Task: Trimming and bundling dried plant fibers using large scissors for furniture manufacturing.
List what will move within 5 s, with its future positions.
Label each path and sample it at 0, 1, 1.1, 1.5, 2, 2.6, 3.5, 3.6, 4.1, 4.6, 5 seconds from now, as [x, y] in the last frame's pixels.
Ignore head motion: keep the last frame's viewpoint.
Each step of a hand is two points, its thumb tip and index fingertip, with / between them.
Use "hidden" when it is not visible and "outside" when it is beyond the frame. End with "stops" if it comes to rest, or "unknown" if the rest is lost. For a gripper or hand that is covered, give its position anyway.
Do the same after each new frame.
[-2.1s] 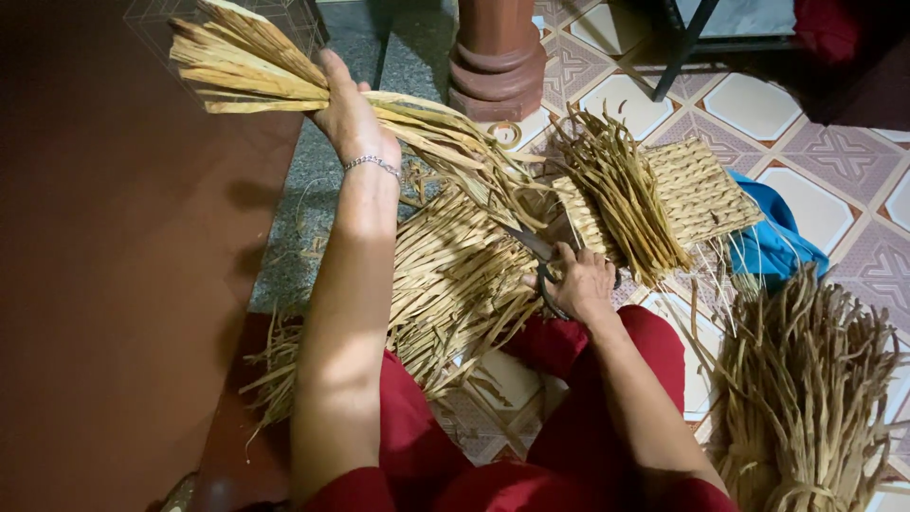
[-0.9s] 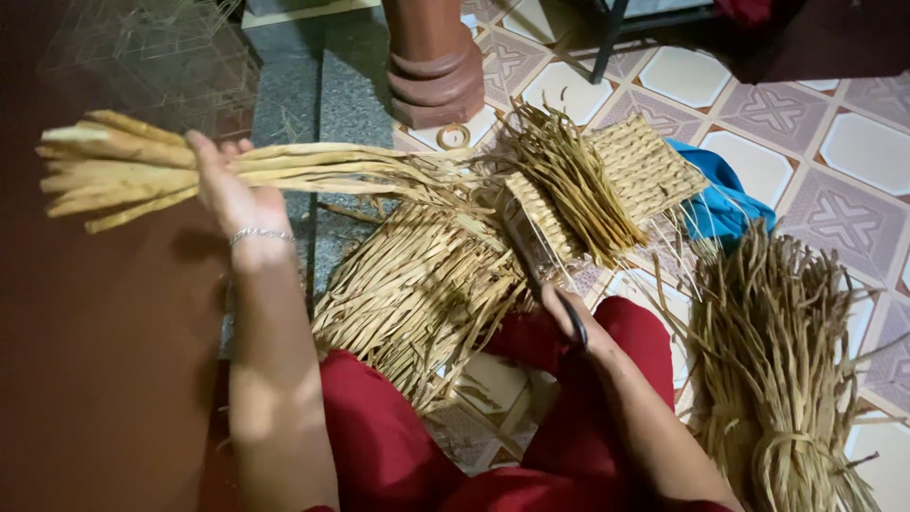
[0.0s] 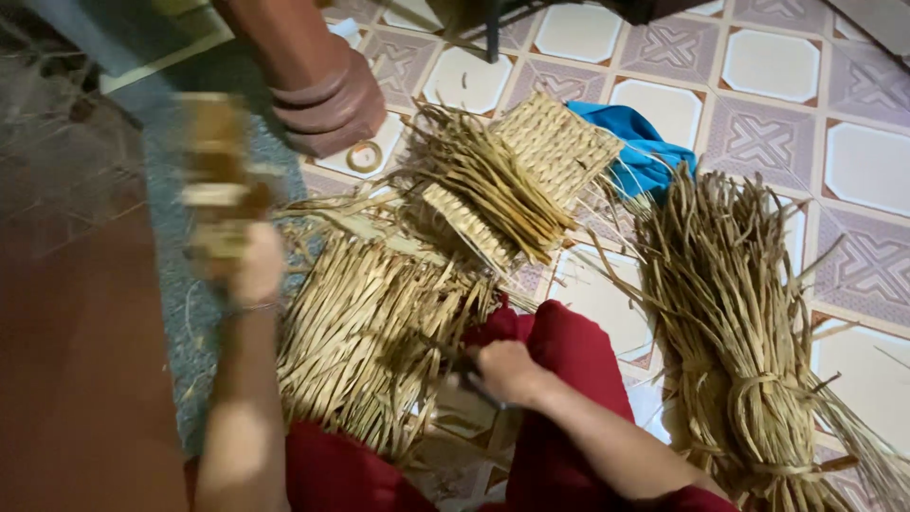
large black scissors: [466, 370] [486, 392] [488, 395] [497, 404] [495, 347] [469, 339] [437, 367] [435, 383] [461, 362] [490, 379] [449, 423]
small bunch of long dried fibers: [227, 199] [482, 181] [483, 181] [484, 184] [484, 184] [484, 184] hidden hidden hidden hidden hidden
large tied bundle of pale dried fibers: [363, 341] [363, 341] [363, 341] [363, 341] [363, 341] [363, 341] [327, 383] [342, 380] [359, 388] [359, 381] [340, 394]
left hand: [240, 200]/[218, 184] [505, 208]/[523, 191] [505, 212]/[528, 187] [417, 244]/[427, 219] [381, 387]/[346, 366] [418, 412]/[393, 384] [398, 377]/[377, 355] [415, 389]/[388, 357] [321, 466]/[281, 462] [290, 468]/[280, 461] [345, 427]/[342, 417]
right hand: [456, 376]/[478, 370] [497, 432]/[490, 398] [494, 430]/[495, 391] [495, 404]/[505, 388] [484, 361]/[499, 341] [461, 357]/[476, 332] [407, 372]/[420, 352] [402, 378]/[410, 351] [428, 347]/[430, 341] [469, 340]/[471, 356] [436, 402]/[434, 420]

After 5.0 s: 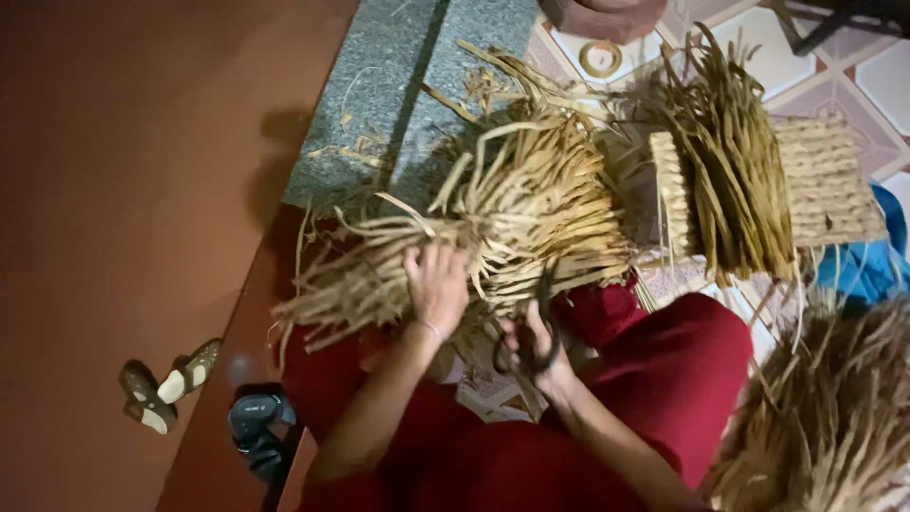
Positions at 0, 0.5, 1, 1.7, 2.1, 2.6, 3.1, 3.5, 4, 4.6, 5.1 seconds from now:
large black scissors: [532, 327] [537, 297] [542, 306] [523, 291] [522, 292] [543, 302] [580, 308] [585, 311] [593, 312] [603, 318] [604, 323]
large tied bundle of pale dried fibers: [462, 239] [498, 254] [508, 259] [488, 262] [486, 265] [494, 268] [546, 265] [541, 268] [552, 269] [554, 273] [544, 256]
left hand: [454, 266]/[459, 256] [505, 376]/[509, 334] [488, 261]/[482, 248] [484, 252]/[472, 248] [455, 253]/[456, 256] [476, 301]/[468, 286] [535, 334]/[517, 277] [515, 264]/[523, 252] [531, 262]/[531, 262] [537, 279]/[529, 272] [534, 267]/[531, 253]
right hand: [535, 304]/[518, 315] [509, 286]/[506, 273] [513, 301]/[506, 286] [501, 303]/[507, 278] [496, 307]/[508, 282] [527, 295]/[529, 290] [540, 307]/[535, 298] [552, 313]/[535, 297] [565, 318]/[543, 299] [573, 317]/[550, 303] [590, 316]/[583, 313]

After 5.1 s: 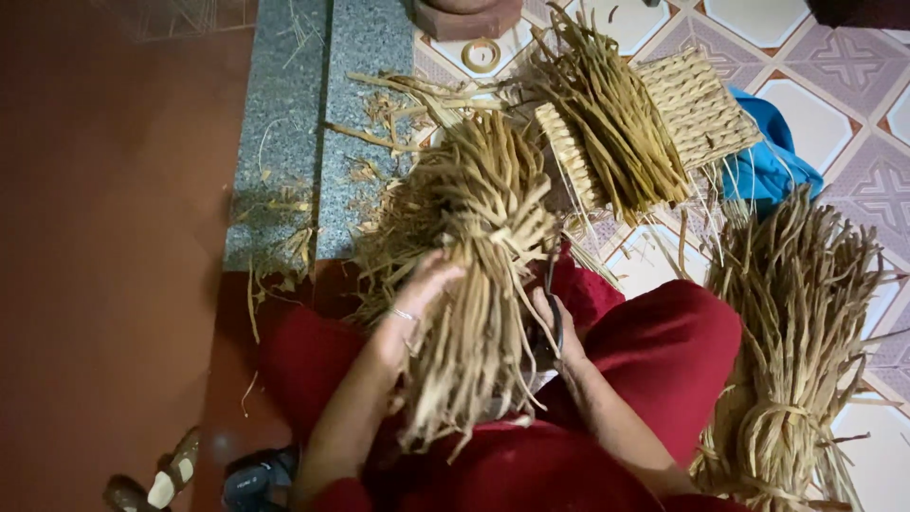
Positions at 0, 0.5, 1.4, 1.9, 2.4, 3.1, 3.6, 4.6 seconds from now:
large black scissors: [550, 302] [534, 326] [510, 301] [522, 298] [540, 299] [544, 299] [548, 300] [541, 304]
large tied bundle of pale dried fibers: [481, 256] [435, 225] [472, 253] [478, 254] [489, 260] [495, 261] [496, 262] [486, 270]
left hand: [467, 270]/[464, 258] [431, 253]/[417, 229] [469, 300]/[460, 276] [485, 320]/[483, 300] [474, 269]/[468, 251] [485, 251]/[481, 252] [396, 240]/[399, 240] [482, 279]/[479, 287]
right hand: [535, 299]/[530, 298] [519, 337]/[534, 318] [488, 301]/[487, 287] [497, 293]/[490, 292] [516, 296]/[496, 296] [518, 296]/[495, 295] [528, 295]/[499, 292] [516, 300]/[496, 287]

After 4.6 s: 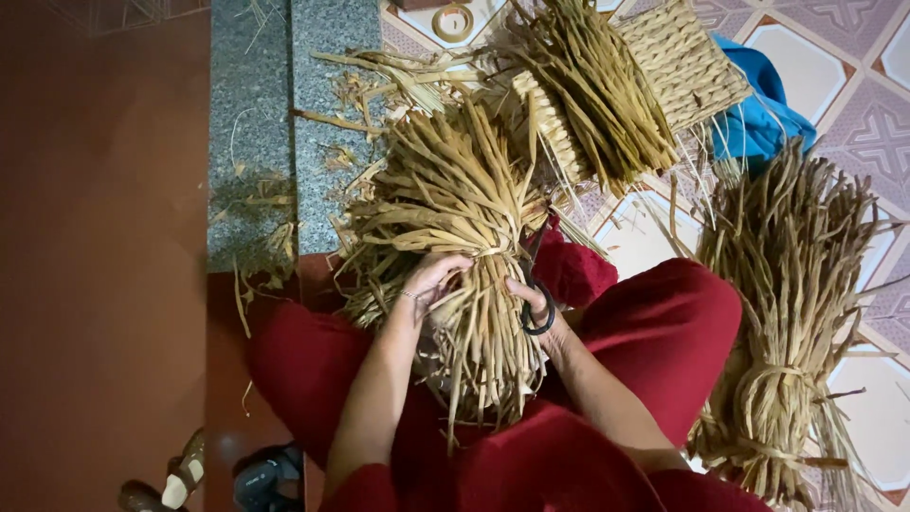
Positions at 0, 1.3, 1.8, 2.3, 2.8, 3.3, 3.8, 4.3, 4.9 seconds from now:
large black scissors: [535, 284] [520, 280] [519, 285] [514, 282] [509, 280] [504, 282] [484, 274] [495, 315] [520, 343]
large tied bundle of pale dried fibers: [476, 253] [451, 261] [450, 266] [445, 265] [439, 265] [439, 265] [437, 258] [377, 252] [366, 168]
left hand: [474, 263]/[471, 271] [443, 264]/[438, 257] [439, 276]/[435, 287] [426, 258]/[429, 246] [431, 275]/[428, 280] [443, 261]/[444, 257] [465, 270]/[469, 271] [398, 251]/[402, 245] [399, 191]/[390, 167]
right hand: [508, 283]/[488, 270] [495, 285]/[480, 277] [490, 287]/[476, 275] [488, 287]/[473, 280] [486, 287]/[477, 277] [491, 273]/[484, 273] [481, 272]/[475, 273] [480, 325]/[480, 323] [498, 326]/[499, 327]

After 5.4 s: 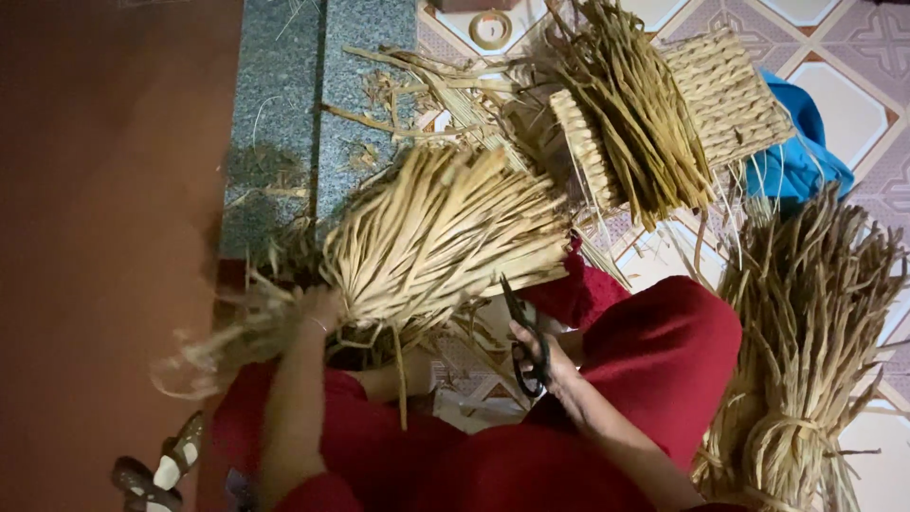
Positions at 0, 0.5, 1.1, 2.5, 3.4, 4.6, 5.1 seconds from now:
large black scissors: [523, 337] [518, 311] [521, 301] [495, 166] [517, 154] [494, 177] [477, 198]
large tied bundle of pale dried fibers: [391, 263] [388, 246] [326, 260] stops
handful of flat dried fiber strips: hidden hidden hidden [428, 180] [452, 189] [423, 191] [418, 184]
left hand: [339, 310]/[338, 291] [354, 284]/[335, 260] [443, 245]/[431, 231] [434, 201]/[445, 193] [458, 217]/[443, 200] [435, 203]/[437, 190] [417, 188]/[428, 187]
right hand: [513, 323]/[514, 336] [507, 297]/[507, 310] [511, 291]/[511, 308] [459, 190]/[470, 167] [476, 172]/[495, 165] [490, 184]/[483, 181] [475, 206]/[467, 195]

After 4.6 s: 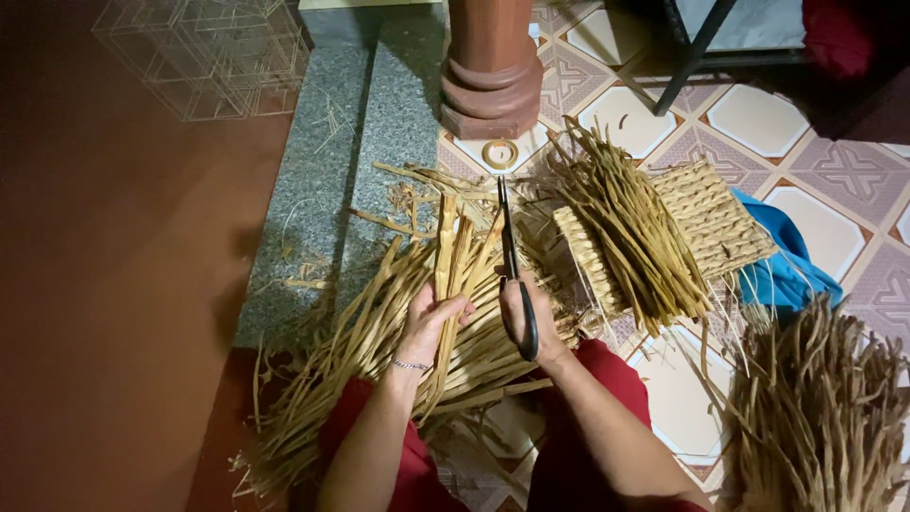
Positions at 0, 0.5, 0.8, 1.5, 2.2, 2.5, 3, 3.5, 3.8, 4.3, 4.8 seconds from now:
large black scissors: [513, 274] [500, 293] [496, 292] [503, 285] [537, 267] [509, 278] [521, 272] [539, 265] [541, 261] [522, 278] [517, 278]
handful of flat dried fiber strips: [451, 284] [443, 278] [445, 281] [444, 279] [477, 288] [458, 287] [466, 288] [485, 292] [491, 300] [452, 270] [461, 277]
left hand: [462, 295]/[462, 284] [443, 282]/[452, 281] [447, 286]/[453, 285] [452, 289]/[455, 288] [478, 307]/[480, 295] [473, 299]/[466, 286] [474, 296]/[474, 286] [491, 312]/[490, 304] [501, 318]/[497, 296] [461, 282]/[447, 267] [460, 287]/[451, 277]
right hand: [511, 281]/[502, 278] [499, 300]/[489, 289] [495, 304]/[486, 279] [502, 299]/[501, 290] [501, 289]/[514, 283] [481, 304]/[488, 282] [488, 296]/[502, 286] [503, 284]/[515, 277] [508, 281]/[515, 268] [521, 278]/[510, 272] [519, 285]/[508, 262]

